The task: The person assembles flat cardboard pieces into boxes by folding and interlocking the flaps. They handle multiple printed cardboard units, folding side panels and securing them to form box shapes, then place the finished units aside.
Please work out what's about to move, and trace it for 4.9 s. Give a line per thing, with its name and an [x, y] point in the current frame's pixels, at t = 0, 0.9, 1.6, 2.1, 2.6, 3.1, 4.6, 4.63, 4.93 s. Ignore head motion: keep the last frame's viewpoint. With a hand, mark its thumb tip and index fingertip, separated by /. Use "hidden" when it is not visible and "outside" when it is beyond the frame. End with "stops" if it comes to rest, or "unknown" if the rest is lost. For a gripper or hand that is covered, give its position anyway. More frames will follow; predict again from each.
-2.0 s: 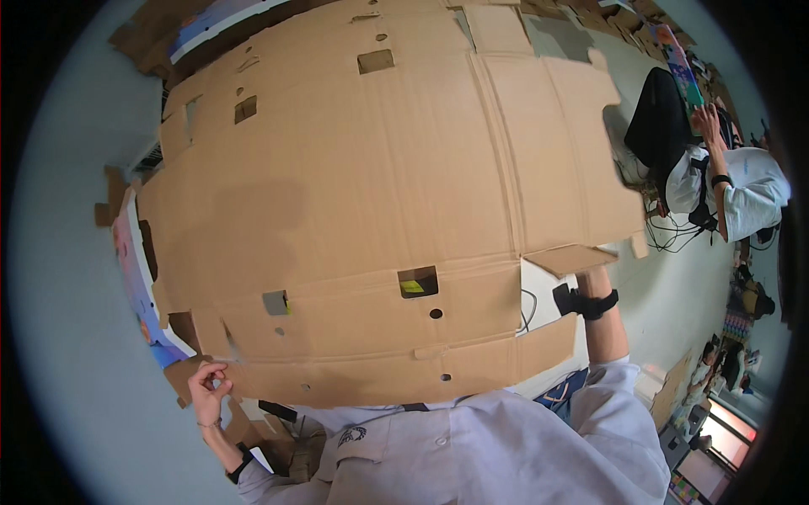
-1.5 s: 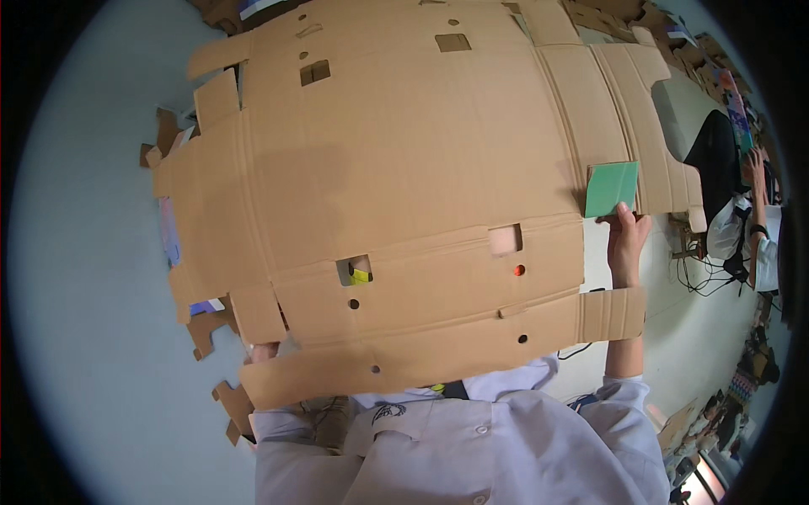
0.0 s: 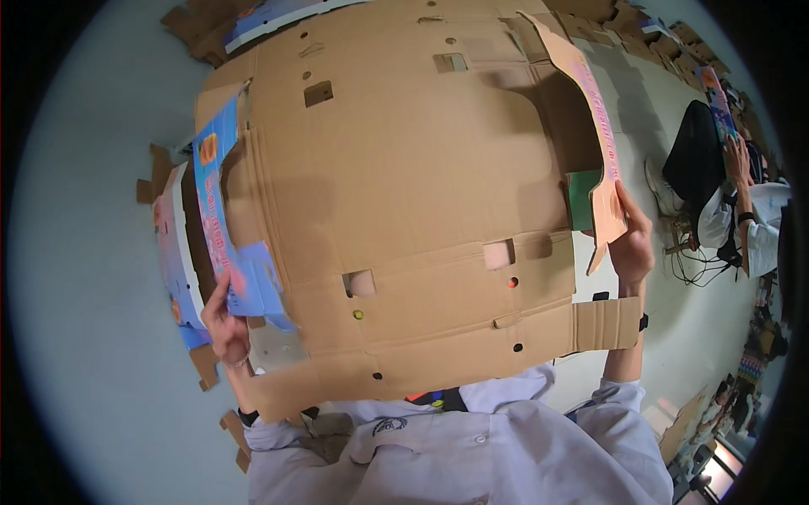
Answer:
printed cardboard peach box blank: [402, 177] [407, 175] [403, 206] [417, 218] [424, 240] [430, 237] [435, 249] stops
left hand: [233, 314]/[222, 271] [232, 286]/[228, 254] [166, 169]/[200, 154] [171, 132]/[233, 141] [346, 150]/[327, 168] [303, 274]/[285, 229] [237, 163]/[227, 139] [241, 156]/[230, 133] [265, 102]/[252, 84]
right hand: [632, 237]/[616, 183] [610, 201]/[597, 171] [594, 68]/[555, 64] [569, 54]/[538, 82] [490, 121]/[499, 131] [572, 180]/[552, 181] [567, 88]/[560, 81] [564, 80]/[556, 72] [544, 39]/[537, 23]

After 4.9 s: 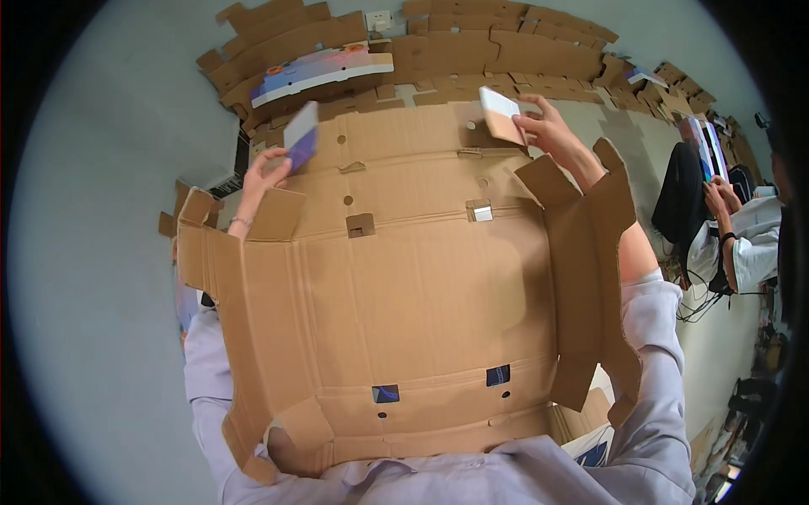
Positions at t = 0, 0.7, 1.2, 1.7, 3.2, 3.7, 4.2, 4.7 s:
printed cardboard peach box blank: [427, 303] [427, 304] [425, 303] [422, 305] [433, 347] [431, 326] [429, 311] [429, 230]
left hand: [289, 171]/[279, 152] [308, 198]/[308, 198] [311, 224]/[309, 197] [334, 211]/[353, 222] [349, 318]/[350, 294] [180, 187]/[204, 187] [270, 410]/[280, 395] [275, 347]/[294, 334]
right hand: [517, 117]/[514, 100] [499, 175]/[487, 162] [511, 200]/[493, 175] [486, 199]/[482, 209] [508, 290]/[510, 261] [636, 137]/[612, 142] [621, 333]/[607, 331] [589, 319]/[582, 310]

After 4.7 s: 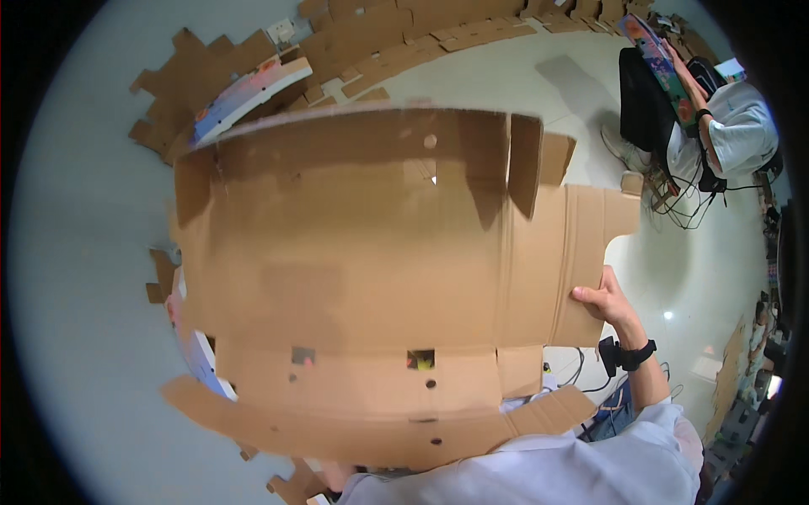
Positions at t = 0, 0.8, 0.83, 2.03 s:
printed cardboard peach box blank: [364, 263] [521, 151] [521, 157] [476, 124]
left hand: [277, 393]/[292, 374] [363, 272]/[355, 256] [362, 272]/[354, 256] [368, 287]/[357, 265]
right hand: [577, 289]/[569, 277] [549, 207]/[552, 204] [548, 211]/[550, 208] [443, 225]/[457, 215]

